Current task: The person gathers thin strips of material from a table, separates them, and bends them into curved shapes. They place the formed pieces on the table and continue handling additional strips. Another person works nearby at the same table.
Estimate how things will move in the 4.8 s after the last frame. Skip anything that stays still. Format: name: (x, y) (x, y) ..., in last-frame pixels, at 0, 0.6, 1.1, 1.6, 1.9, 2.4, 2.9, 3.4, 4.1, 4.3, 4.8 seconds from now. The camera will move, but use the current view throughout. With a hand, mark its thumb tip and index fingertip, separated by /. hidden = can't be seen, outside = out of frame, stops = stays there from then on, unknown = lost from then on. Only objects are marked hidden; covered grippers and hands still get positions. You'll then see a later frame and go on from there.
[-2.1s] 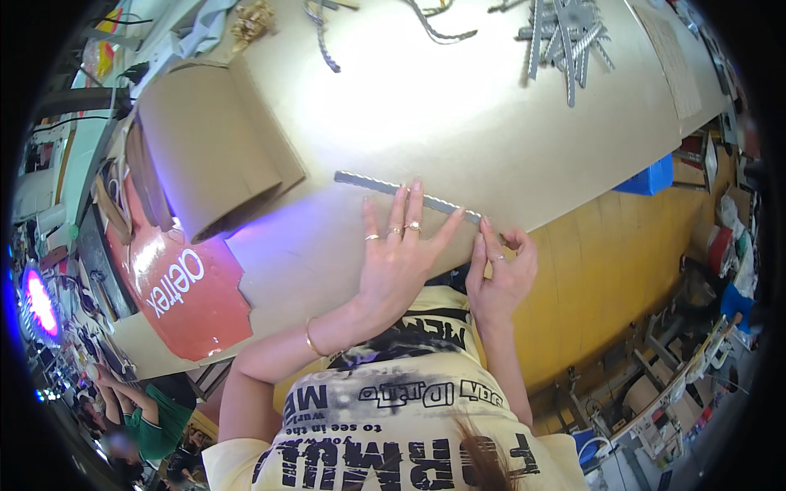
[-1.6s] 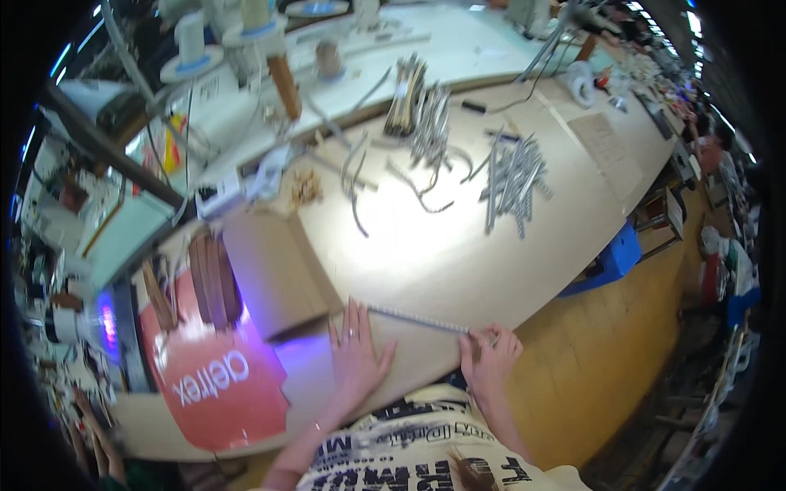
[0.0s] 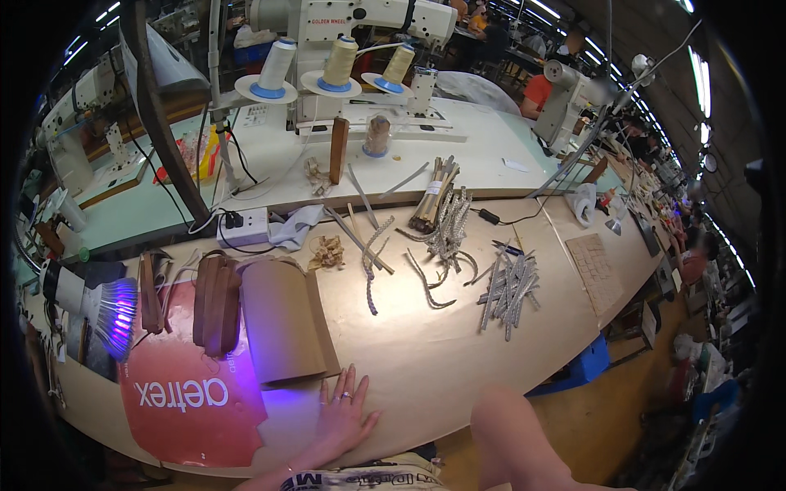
bunch of curved silver braided strips: (451, 227) (451, 227) (451, 227) (451, 227) (449, 228) (463, 215) (485, 193) (421, 248) stops

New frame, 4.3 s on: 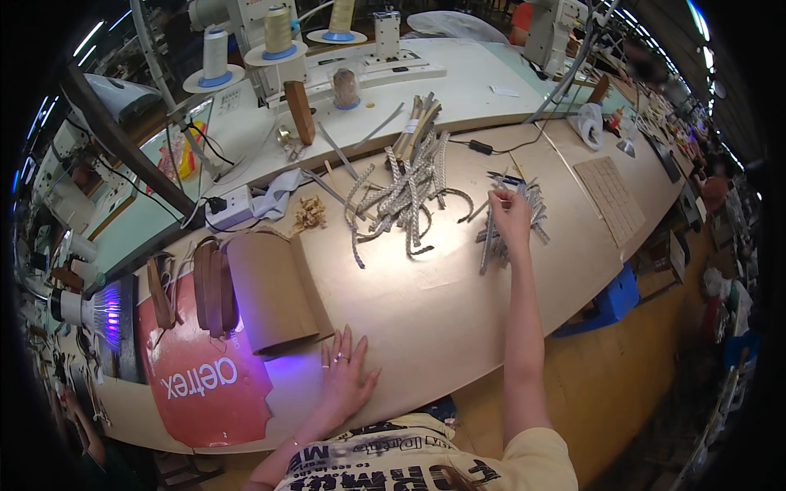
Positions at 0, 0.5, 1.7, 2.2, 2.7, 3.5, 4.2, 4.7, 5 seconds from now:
rubber-banded bundle of gray and tan strips: (414, 129) (416, 130) (317, 354) (309, 368) (316, 385) (298, 383) (306, 386) (304, 388) (311, 392)
left hand: (375, 371)/(363, 338) (411, 128)/(388, 119) (356, 359)/(339, 323) (342, 376)/(317, 348) (338, 381)/(336, 359) (332, 387)/(331, 366) (340, 383)/(332, 361) (338, 389)/(323, 361) (349, 397)/(334, 367)
right hand: (489, 195)/(494, 195) (421, 151)/(421, 147) (358, 328)/(363, 284) (330, 349)/(329, 338) (335, 336)/(323, 314) (354, 387)/(350, 388) (350, 365)/(328, 348) (360, 384)/(357, 383) (359, 393)/(360, 386)

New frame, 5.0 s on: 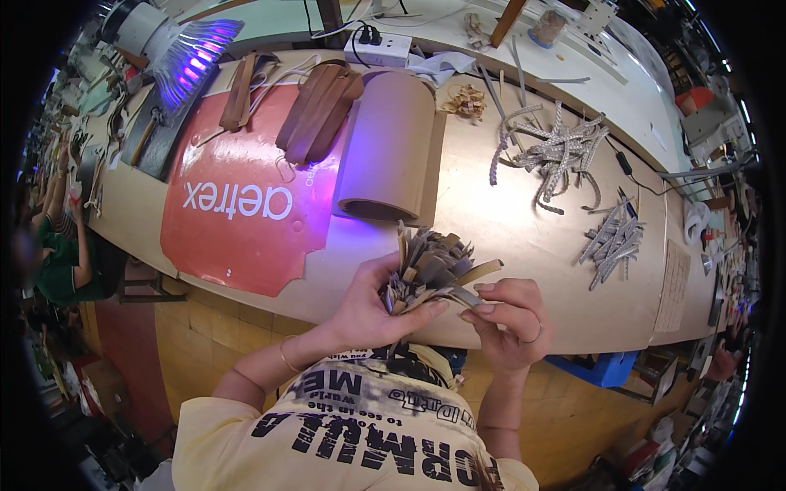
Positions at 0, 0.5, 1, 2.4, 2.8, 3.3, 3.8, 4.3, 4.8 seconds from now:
rubber-banded bundle of gray and tan strips: (415, 282) (397, 278) (417, 280) (396, 286) (396, 279) (416, 279) (403, 273) (407, 276) (390, 261)
flat gray and tan strip: hidden hidden hidden hidden hidden hidden (463, 285) (476, 280) (590, 349)
left hand: (439, 308)/(438, 266) (431, 305)/(423, 265) (435, 258)/(438, 253) (439, 288)/(426, 260) (431, 288)/(429, 257) (439, 269)/(441, 269) (429, 280)/(430, 268) (426, 267)/(427, 255) (410, 249)/(421, 233)
right hand: (454, 309)/(476, 304) (472, 314)/(487, 319) (472, 260)/(524, 225) (475, 303)/(500, 290) (473, 310)/(524, 280) (471, 277)/(506, 240) (473, 301)/(490, 305) (487, 272)/(499, 275) (650, 309)/(657, 300)

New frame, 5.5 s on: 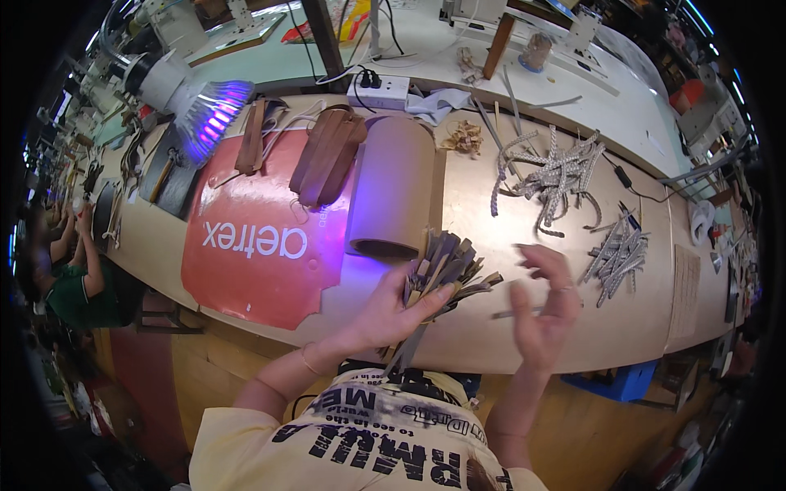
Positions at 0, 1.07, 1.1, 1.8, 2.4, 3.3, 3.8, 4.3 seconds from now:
rubber-banded bundle of gray and tan strips: (430, 292) (426, 285) (426, 285) (431, 280) (430, 281) (430, 274) (427, 268) (419, 269)
left hand: (446, 288)/(448, 277) (437, 260)/(447, 263) (435, 258)/(446, 262) (451, 275)/(454, 267) (441, 258)/(450, 260) (440, 261)/(439, 264) (441, 254)/(438, 256) (437, 256)/(434, 255)
right hand: (505, 285)/(526, 254) (470, 256)/(471, 235) (471, 256)/(472, 235) (469, 256)/(476, 236) (472, 252)/(474, 223) (463, 248)/(470, 233) (464, 247)/(470, 236) (455, 240)/(462, 228)

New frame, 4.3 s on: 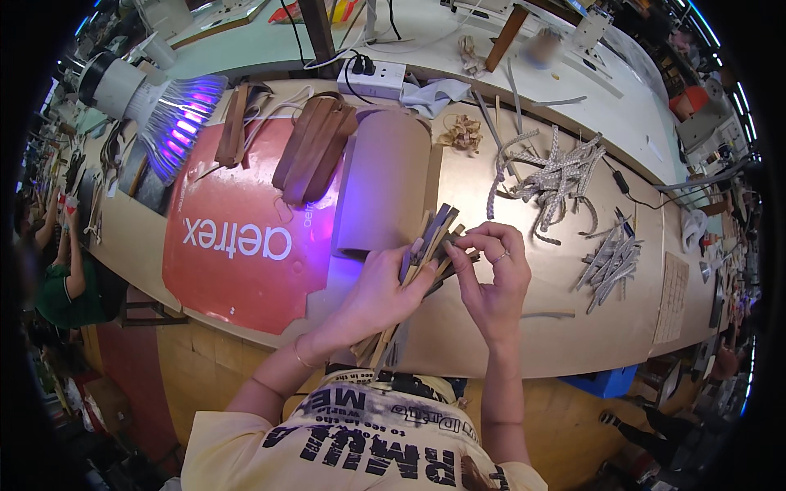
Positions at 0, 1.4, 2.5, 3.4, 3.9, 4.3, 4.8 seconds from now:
rubber-banded bundle of gray and tan strips: (411, 280) (435, 334) (422, 324) (443, 326) (453, 304) (447, 313) (440, 309)
left hand: (431, 265)/(428, 263) (455, 328)/(438, 323) (453, 318)/(425, 320) (463, 319)/(449, 312) (462, 316)/(461, 284) (460, 322)/(456, 299) (460, 320)/(454, 297)
right hand: (451, 251)/(460, 240) (512, 327)/(513, 324) (498, 314)/(499, 321) (502, 314)/(507, 305) (502, 295)/(515, 282) (508, 283)/(503, 286) (503, 276)/(498, 276)

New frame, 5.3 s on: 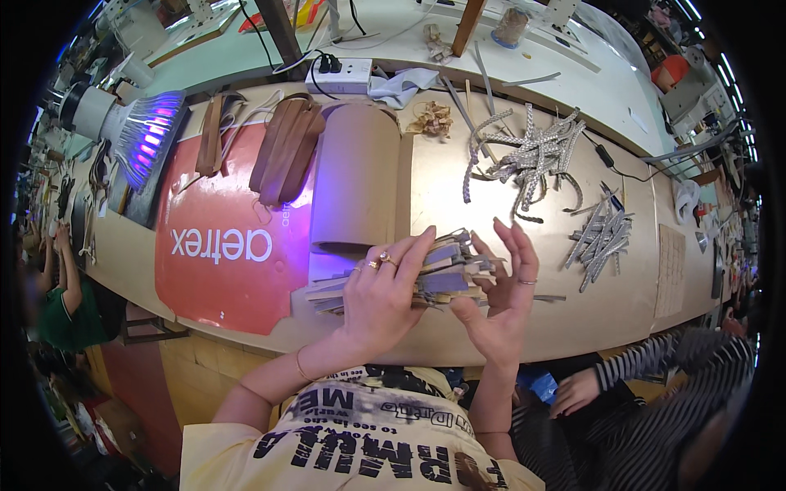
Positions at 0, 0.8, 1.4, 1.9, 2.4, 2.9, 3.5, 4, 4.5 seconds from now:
rubber-banded bundle of gray and tan strips: (411, 276) (423, 287) (417, 285) (417, 286) (422, 290) (427, 289) (415, 291) (388, 273) (404, 277)
small bunch of flat gray and tan strips: hidden hidden hidden hidden hidden hidden (526, 296) (498, 325) (508, 313)
left hand: (421, 291)/(430, 229) (434, 320)/(433, 282) (431, 307)/(424, 270) (437, 305)/(428, 275) (444, 305)/(435, 280) (447, 305)/(437, 280) (437, 311)/(431, 284) (406, 287)/(398, 279) (428, 301)/(415, 274)
right hand: (449, 297)/(495, 229) (458, 287)/(481, 254) (467, 284)/(467, 267) (454, 294)/(472, 277) (469, 279)/(475, 256) (471, 283)/(473, 264) (590, 298)/(589, 286) (549, 306)/(548, 299) (470, 330)/(484, 315)

